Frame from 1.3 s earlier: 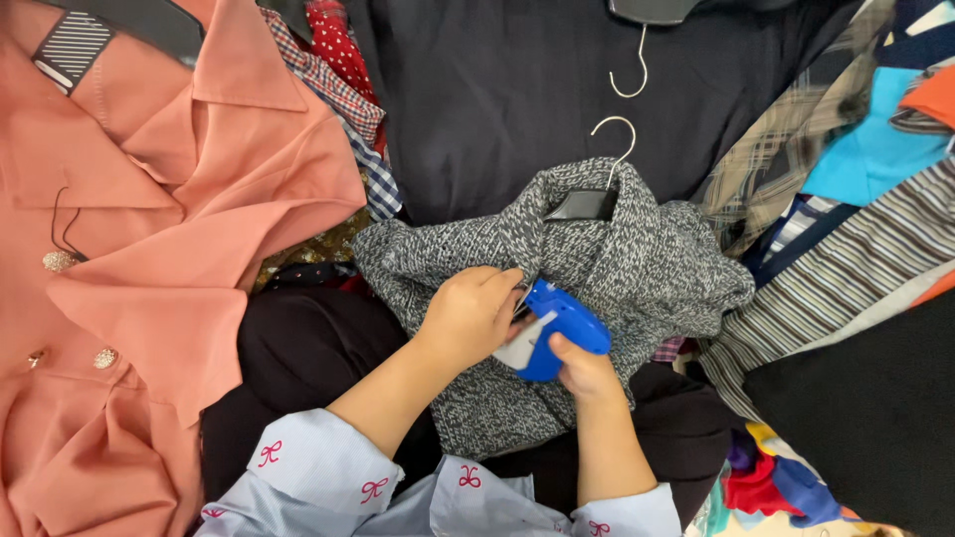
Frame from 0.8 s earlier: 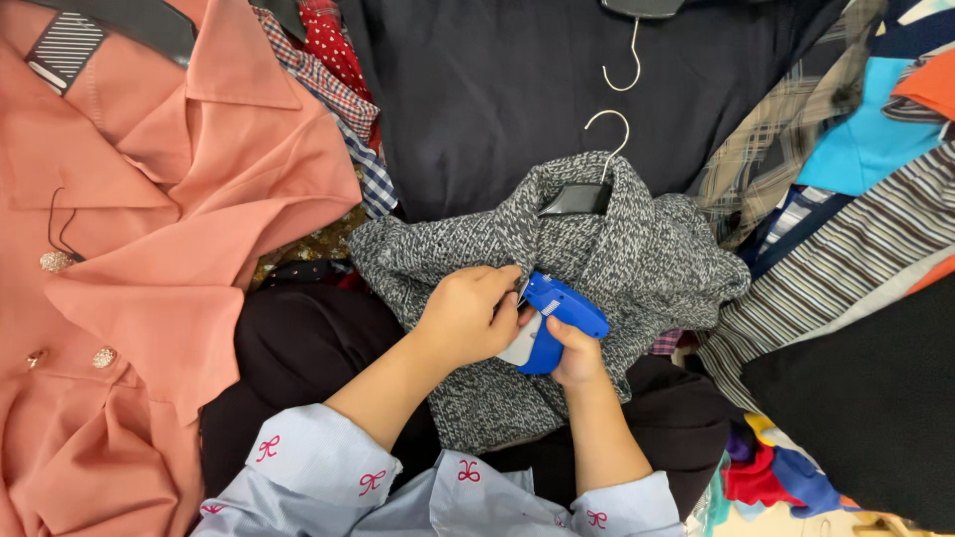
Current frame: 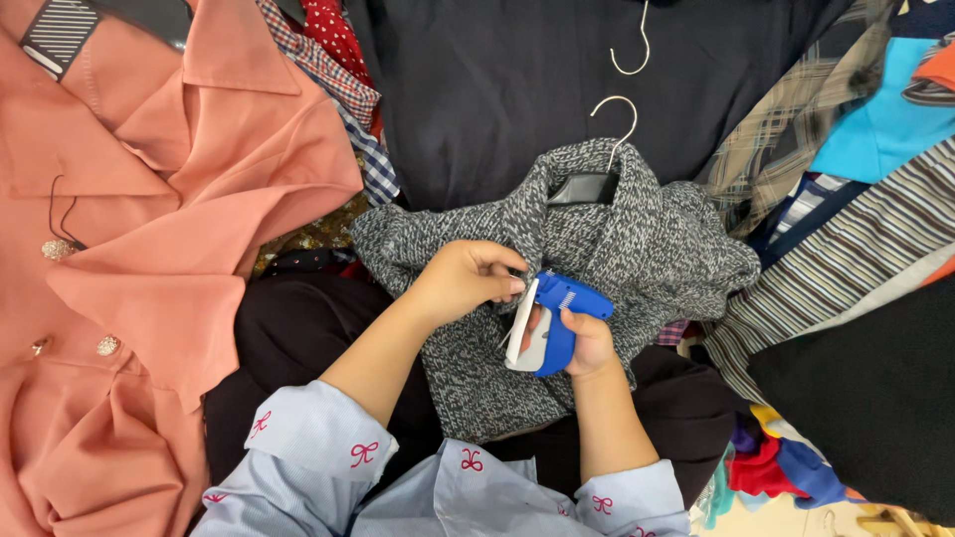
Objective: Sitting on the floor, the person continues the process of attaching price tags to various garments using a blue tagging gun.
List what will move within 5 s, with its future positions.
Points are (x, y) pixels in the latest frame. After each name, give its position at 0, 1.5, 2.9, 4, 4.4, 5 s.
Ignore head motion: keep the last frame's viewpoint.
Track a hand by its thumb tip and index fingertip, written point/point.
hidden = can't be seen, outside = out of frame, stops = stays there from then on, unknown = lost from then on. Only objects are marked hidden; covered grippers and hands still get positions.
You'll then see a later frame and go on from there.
blue tagging gun: (555, 318) (553, 315) (606, 375) (681, 460) stops
grey knit cardigan on hanger: (545, 268) (551, 266) (553, 282) (572, 323) (559, 309) (568, 327)
striped price tag: (512, 303) (503, 277) (464, 260) (477, 355) (473, 325) (480, 319)
left hand: (516, 294)/(529, 272) (518, 291)/(522, 267) (479, 266)/(471, 240) (453, 289)/(449, 255) (435, 289)/(452, 247) (507, 267)/(541, 240)
right hand: (564, 324)/(531, 331) (571, 311)/(523, 327) (597, 392)/(596, 363) (730, 318)/(789, 300) (723, 302)/(737, 270) (741, 316)/(763, 289)

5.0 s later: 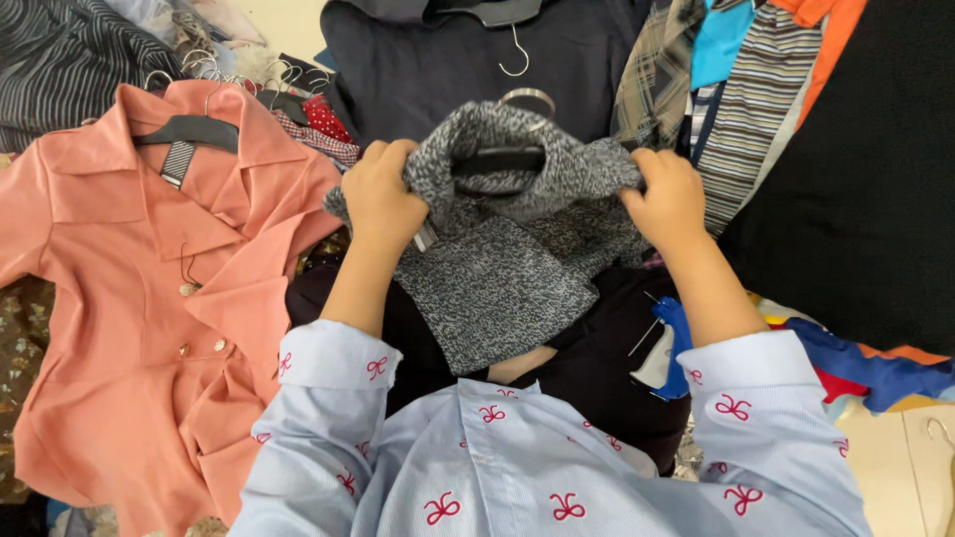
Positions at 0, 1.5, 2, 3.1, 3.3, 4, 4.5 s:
grey knit cardigan on hanger: (500, 239) (527, 198) (515, 226) (186, 331) (210, 277) (213, 276) (181, 281)
striped price tag: (422, 236) (486, 106) (469, 117) outside (56, 164) (80, 170) (80, 170)
left hand: (416, 187)/(422, 160) (457, 320)/(457, 294) (473, 325)/(450, 304) outside (108, 466)/(98, 470) (235, 334)/(186, 329) (252, 396)/(220, 320)
right hand: (628, 195)/(635, 169) (666, 158)/(690, 163) (638, 165)/(667, 183) (275, 119)/(296, 114) (278, 160)/(291, 139) (347, 258)/(371, 243) (257, 324)/(241, 288)

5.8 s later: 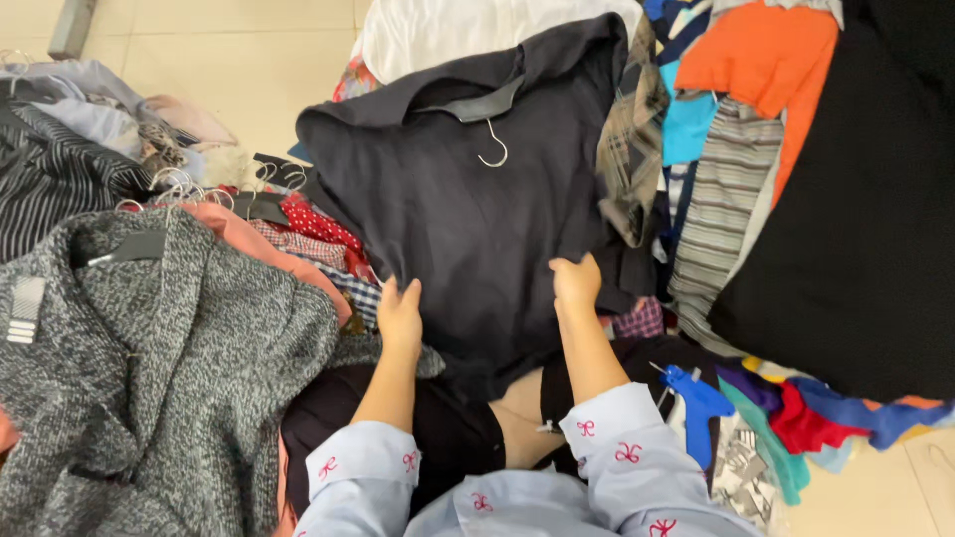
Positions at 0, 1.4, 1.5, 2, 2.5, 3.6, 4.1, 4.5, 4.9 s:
dark navy top on hanger: (477, 216) (498, 317) (496, 318) (508, 328) (534, 341) (496, 325) stops
striped price tag: hidden hidden hidden hidden hidden (724, 508) (753, 498) (714, 443) (514, 365)
left hand: (416, 290)/(399, 284) (460, 240)/(449, 237) (458, 255)/(450, 251) (480, 299)/(474, 284) (546, 340)/(542, 309) (586, 412)/(591, 378) (579, 414)/(591, 379) (629, 470)/(635, 408) (519, 380)/(518, 359)
right hand: (552, 275)/(566, 268) (527, 466)/(516, 429) (527, 463)/(515, 426) (528, 466)/(517, 460) (560, 459)/(560, 438) (708, 515)/(737, 515) (737, 506)/(767, 505) (704, 450)/(732, 423) (665, 419)/(694, 419)

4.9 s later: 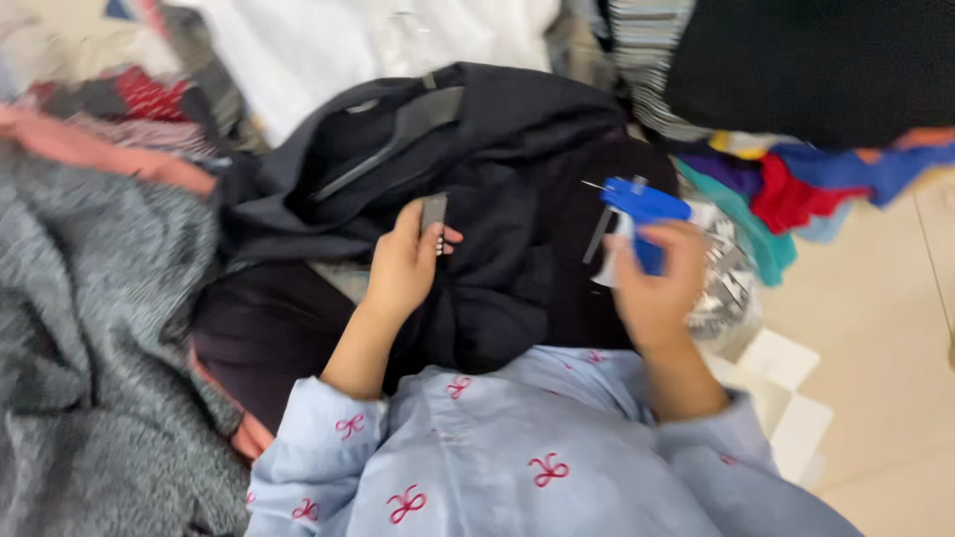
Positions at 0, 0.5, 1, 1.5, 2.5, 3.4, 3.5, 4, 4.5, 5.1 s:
blue tagging gun: (642, 219) (592, 216) (493, 218) (492, 216) (467, 132) (465, 122) (468, 123) (475, 130) (469, 125) (468, 133)
dark navy top on hanger: (433, 186) (433, 186) (433, 186) (433, 186) (415, 183) (411, 194) (411, 195) (407, 194) stops
striped price tag: (434, 221) (411, 219) (416, 223) (415, 221) (386, 125) (384, 118) (384, 120) (392, 129) (385, 125) (387, 120)
left hand: (442, 236)/(439, 212) (419, 219)/(414, 201) (425, 228)/(424, 209) (426, 227)/(424, 206) (365, 95)/(360, 76) (375, 94)/(377, 89) (375, 95)/(377, 89) (366, 90)/(365, 74) (331, 71)/(342, 60) (358, 95)/(345, 77)
right hand: (609, 246)/(643, 239) (562, 251)/(580, 238) (466, 252)/(486, 249) (461, 249)/(481, 246) (441, 108)/(436, 143) (443, 110)/(410, 115) (444, 113)/(407, 109) (450, 125)/(412, 110) (437, 120)/(398, 104) (438, 132)/(404, 114)

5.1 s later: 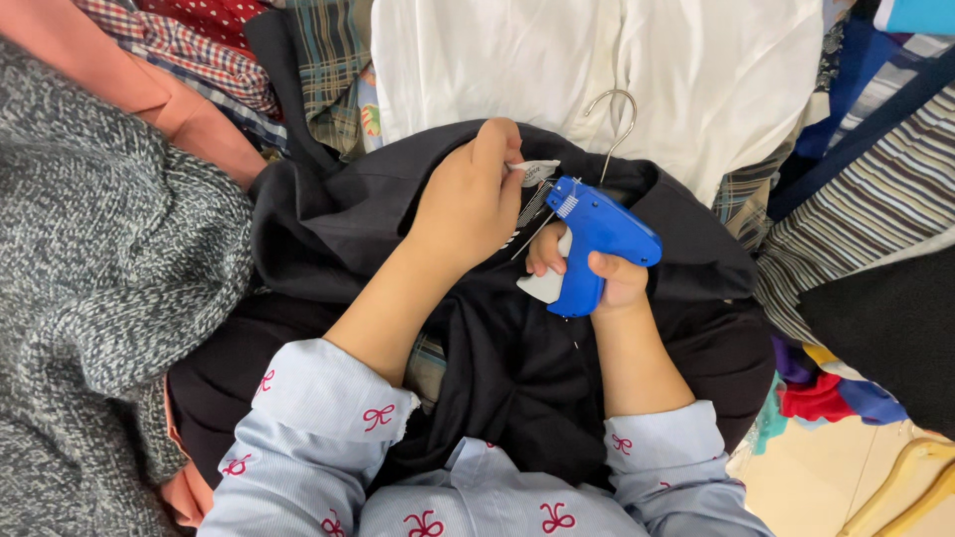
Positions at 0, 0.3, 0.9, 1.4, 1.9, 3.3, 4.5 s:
blue tagging gun: (592, 243) (591, 243) (581, 242) (590, 246) (584, 244) (583, 236) (638, 342)
dark navy top on hanger: (485, 280) (484, 281) (492, 286) (496, 294) (500, 305) (506, 303) (520, 286)
striped price tag: (528, 213) (530, 210) (533, 207) (544, 209) (553, 214) hidden (513, 182)
left hand: (515, 177)/(515, 155) (516, 179)/(517, 161) (516, 186)/(508, 160) (540, 195)/(513, 180) (551, 209)/(550, 200) (559, 226)/(559, 189) (528, 176)/(508, 163)
right hand: (592, 267)/(551, 214) (589, 269)/(549, 217) (577, 270)/(535, 235) (599, 289)/(542, 190) (590, 275)/(557, 215) (593, 238)/(559, 249) (630, 348)/(603, 334)

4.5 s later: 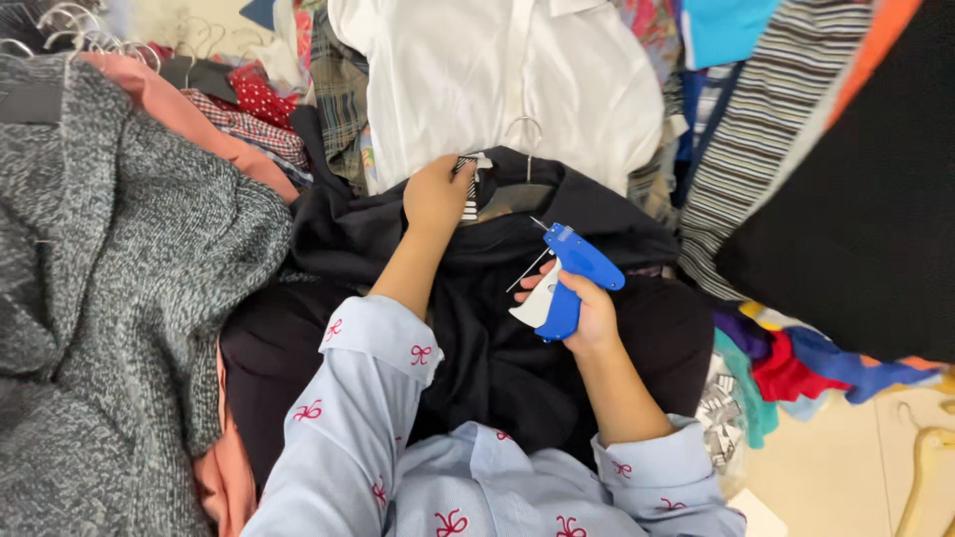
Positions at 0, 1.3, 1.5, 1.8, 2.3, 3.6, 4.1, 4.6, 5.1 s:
blue tagging gun: (569, 279) (527, 305) (525, 305) (535, 303) (546, 289) (522, 311) (549, 239) (537, 212) (521, 204)
dark navy top on hanger: (485, 268) (499, 269) (499, 269) (499, 269) (499, 269) (499, 269) (499, 269) (462, 238) (456, 234)
striped price tag: (469, 191) (453, 276) (453, 276) (453, 276) (453, 276) (475, 286) (503, 224) (501, 198) (486, 191)
left hand: (472, 174)/(461, 173) (501, 313)/(503, 303) (503, 318)/(505, 307) (523, 343)/(524, 333) (573, 382)/(586, 368) (461, 286)/(450, 276) (496, 212)/(481, 200) (474, 174)/(473, 175) (473, 175)/(472, 178)
right hand: (562, 282)/(544, 279) (500, 322)/(511, 293) (504, 326)/(512, 298) (509, 313)/(508, 306) (529, 304)/(516, 305) (508, 326)/(494, 321) (557, 240)/(507, 238) (555, 203)/(507, 217) (534, 193)/(495, 232)

